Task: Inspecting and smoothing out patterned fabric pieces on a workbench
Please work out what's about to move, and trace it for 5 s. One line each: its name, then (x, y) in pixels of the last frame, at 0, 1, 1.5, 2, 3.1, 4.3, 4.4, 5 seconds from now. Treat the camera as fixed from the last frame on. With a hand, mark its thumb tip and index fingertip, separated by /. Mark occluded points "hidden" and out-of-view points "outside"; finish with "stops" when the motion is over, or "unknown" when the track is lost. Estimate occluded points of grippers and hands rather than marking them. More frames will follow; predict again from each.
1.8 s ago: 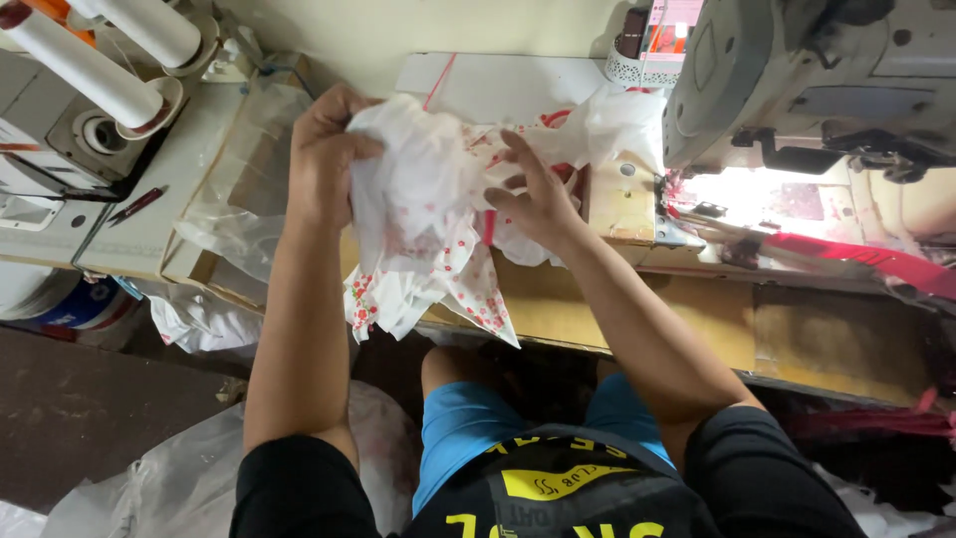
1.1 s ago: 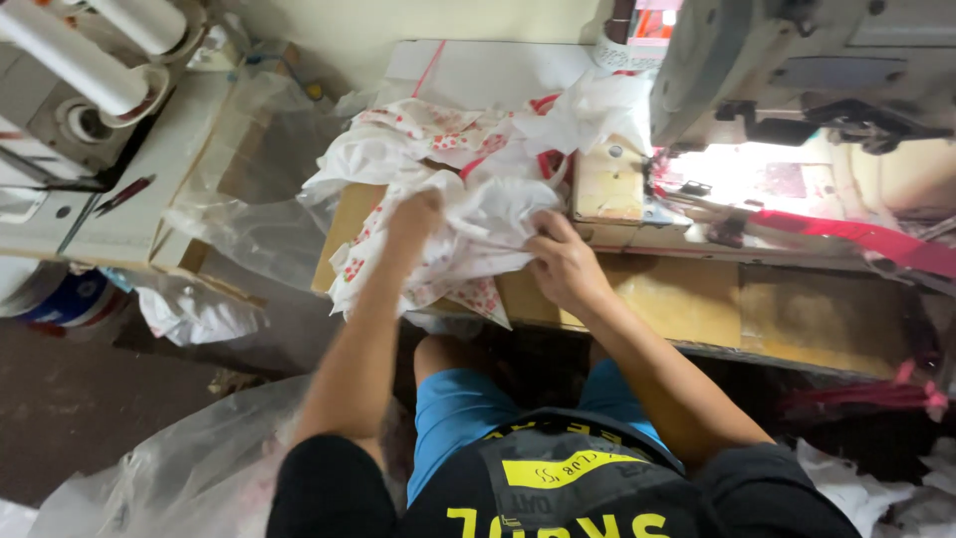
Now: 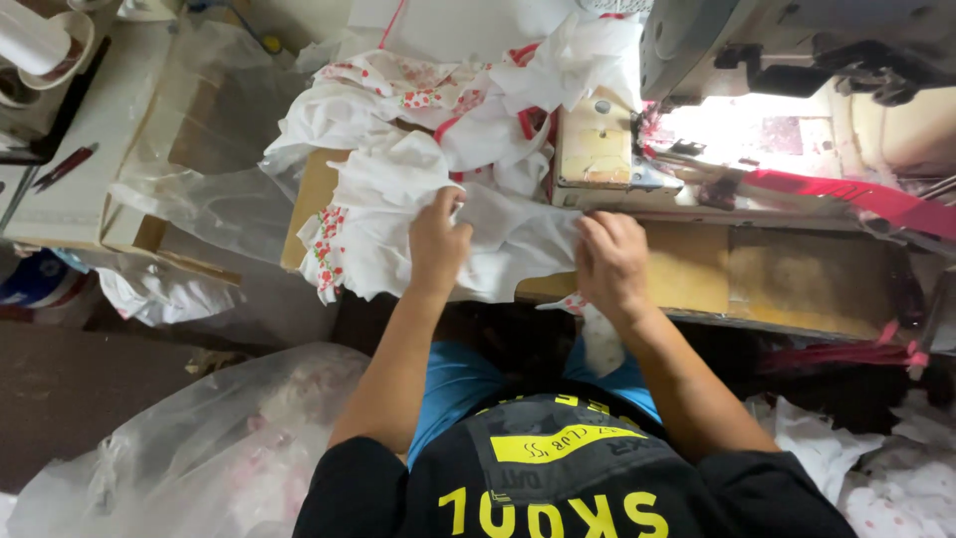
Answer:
white red-dotted floral garment piece: (500, 244) (572, 251) (591, 186) (604, 173) (620, 247) (582, 104) (579, 86) (537, 151)
left hand: (464, 225)/(463, 199) (631, 188)/(640, 153) (531, 226)/(533, 198) (574, 184)/(579, 165) (564, 294)/(590, 286) (611, 157)/(621, 126) (613, 118)/(621, 100) (510, 224)/(516, 200)
right hand: (578, 240)/(576, 221) (649, 270)/(634, 272) (638, 248)/(632, 255) (634, 197)/(629, 195) (777, 218)/(771, 202) (636, 211)/(659, 178) (643, 195)/(645, 170) (658, 218)/(643, 197)

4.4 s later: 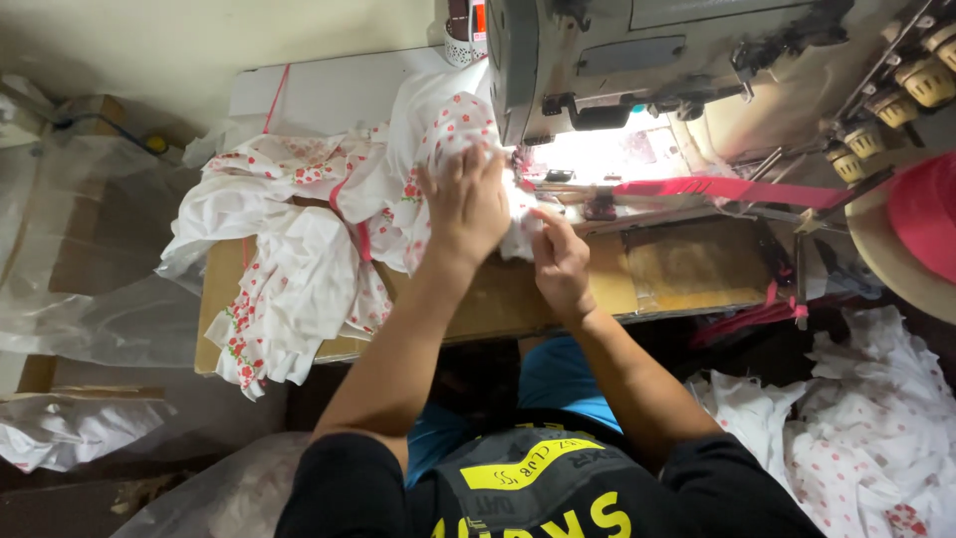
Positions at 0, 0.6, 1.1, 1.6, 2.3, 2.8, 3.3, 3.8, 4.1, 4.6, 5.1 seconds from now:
white red-dotted floral garment piece: (456, 149) (441, 210) (549, 299) (382, 296) (434, 263) (451, 256) (458, 258) (457, 270) (462, 259) (488, 266) (481, 220)
left hand: (494, 172)/(498, 154) (432, 279)/(432, 256) (470, 383)/(456, 385) (440, 328)/(454, 320) (495, 238)/(511, 216) (481, 225)/(493, 204) (498, 223)/(524, 200) (510, 230)/(516, 196) (517, 209)/(517, 195) (480, 219)/(478, 237) (503, 245)/(483, 195)
right hand: (539, 233)/(534, 211) (558, 251)/(541, 234) (673, 269)/(675, 278) (441, 299)/(434, 286) (520, 272)/(505, 264) (517, 261)/(512, 234) (496, 268)/(516, 196) (552, 299)/(544, 300) (571, 269)/(574, 268) (563, 312)/(558, 320) (522, 262)/(521, 252)

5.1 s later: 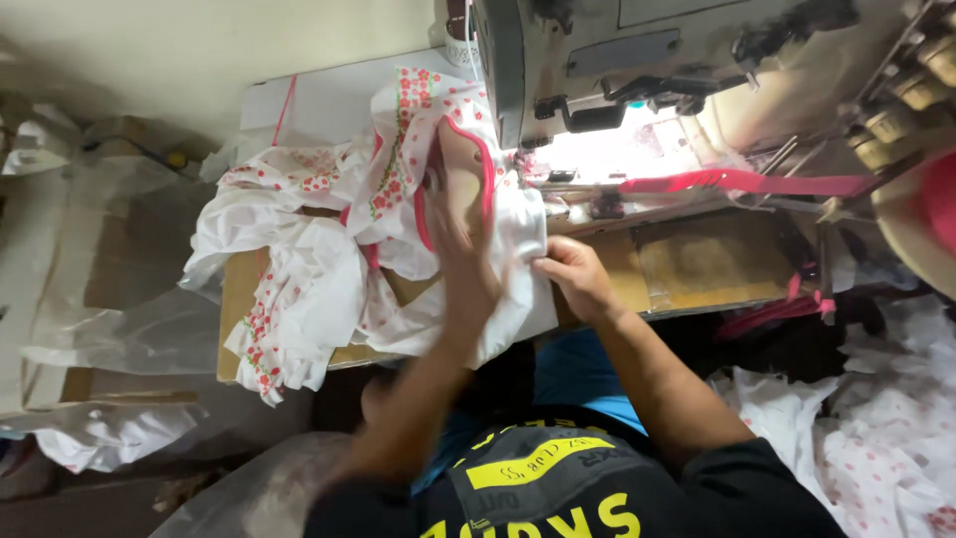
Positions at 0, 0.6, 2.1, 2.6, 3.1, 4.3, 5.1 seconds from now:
white red-dotted floral garment piece: (478, 232) (480, 265) (393, 169) stops
white red-dotted floral garment piece: (299, 303) (299, 303) (322, 306) (293, 354) (359, 294) (408, 313) (438, 291)
left hand: (511, 248)/(488, 199) (468, 321)/(467, 317) (340, 245)/(335, 227) (350, 235)/(323, 188) (260, 238)/(251, 224) (393, 244)/(392, 243) (515, 229)/(523, 193)
right hand: (532, 263)/(530, 253) (552, 271)/(542, 242) (440, 182)/(449, 187) (218, 254)/(237, 255) (483, 270)/(447, 229) (498, 345)/(484, 312) (543, 285)/(544, 288)

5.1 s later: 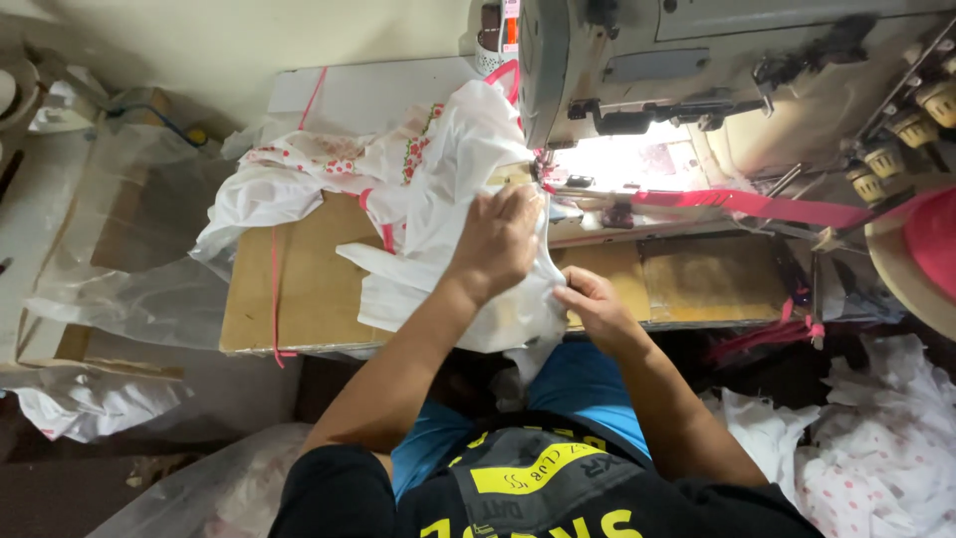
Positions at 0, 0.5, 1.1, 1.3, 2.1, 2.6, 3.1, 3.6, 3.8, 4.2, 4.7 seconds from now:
white red-dotted floral garment piece: (456, 284) (503, 277) (485, 219) (492, 215) (509, 220) (487, 206) (496, 216) (496, 212) (493, 210) (494, 223) (498, 224)
left hand: (530, 234)/(540, 202) (536, 208)/(533, 182) (470, 272)/(466, 252) (488, 285)/(489, 251) (486, 251)/(492, 232) (512, 332)/(509, 297) (534, 339)/(543, 327) (517, 306)/(532, 273) (518, 297)/(525, 296) (500, 345)/(521, 344) (509, 364)/(541, 366)
right hand: (552, 290)/(552, 294) (565, 269)/(563, 270) (556, 275)/(561, 265) (530, 281)/(536, 260) (558, 298)/(550, 296) (550, 249)/(544, 246) (580, 275)/(555, 231) (603, 322)/(593, 319) (564, 263)/(557, 257) (531, 348)/(531, 346) (547, 306)/(539, 287)

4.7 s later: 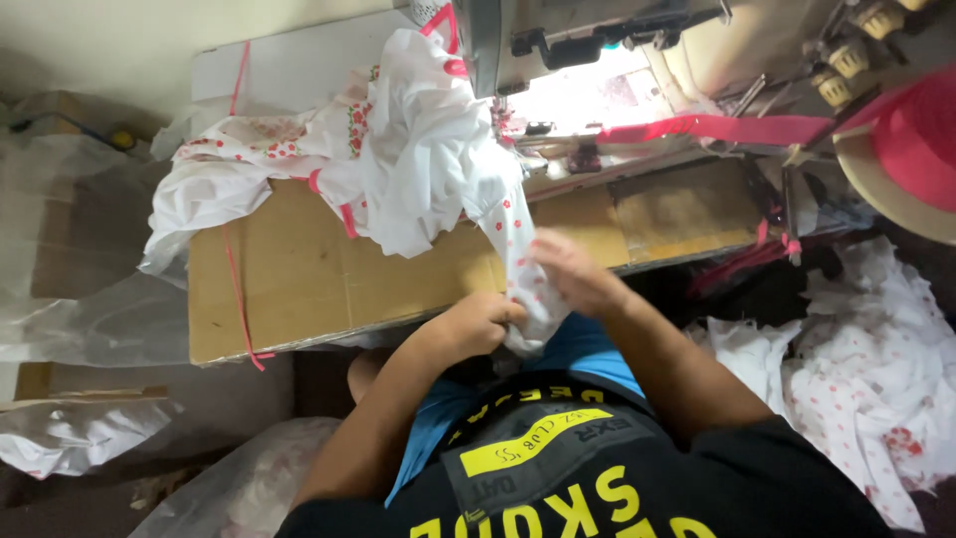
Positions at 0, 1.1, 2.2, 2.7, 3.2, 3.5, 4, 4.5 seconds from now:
white red-dotted floral garment piece: (463, 187) (482, 212) (428, 129) (428, 114) (531, 276) (520, 263) (392, 242) (436, 224)
left hand: (495, 329)/(528, 327) (473, 256)/(473, 259) (480, 151)/(468, 105) (414, 111)/(414, 103) (480, 258)/(470, 250) (472, 343)/(469, 340) (402, 298)/(396, 302) (483, 193)/(488, 159)
right hand: (526, 266)/(516, 246) (536, 226)/(531, 241) (521, 191)/(516, 166) (523, 198)/(512, 170) (561, 273)/(562, 262) (547, 278)/(579, 280) (446, 309)/(436, 282) (517, 256)/(517, 257)

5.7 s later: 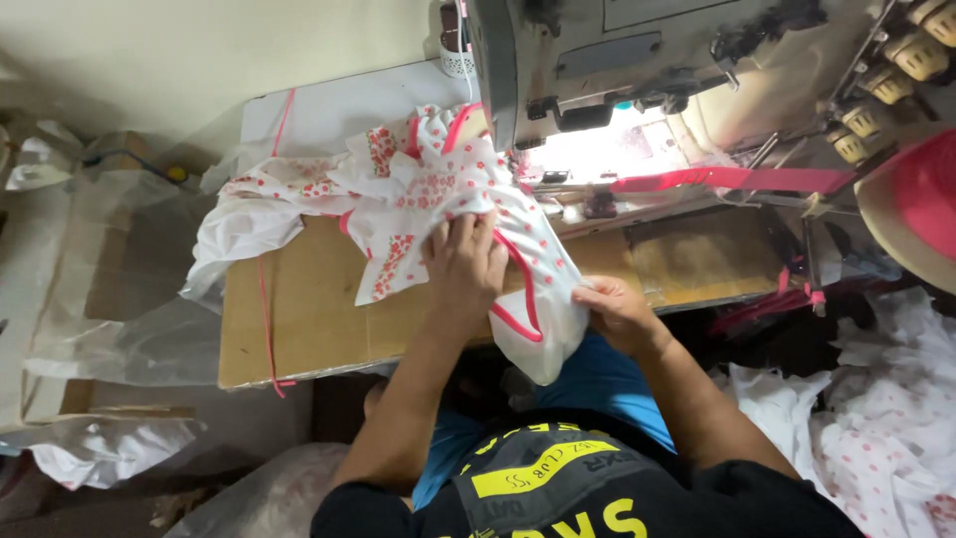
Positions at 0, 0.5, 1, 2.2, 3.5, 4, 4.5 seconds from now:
white red-dotted floral garment piece: (493, 239) (486, 233) (488, 250) (470, 261) stops
left hand: (497, 246)/(493, 211) (471, 163)/(466, 148) (475, 321)/(474, 313) (394, 186)/(380, 184) (270, 325)/(247, 301) (269, 328)/(256, 309) (268, 328)/(261, 312)
right hand: (569, 290)/(563, 289) (541, 264)/(539, 267) (553, 302)/(549, 270) (587, 264)/(581, 249) (592, 272)/(581, 269) stops

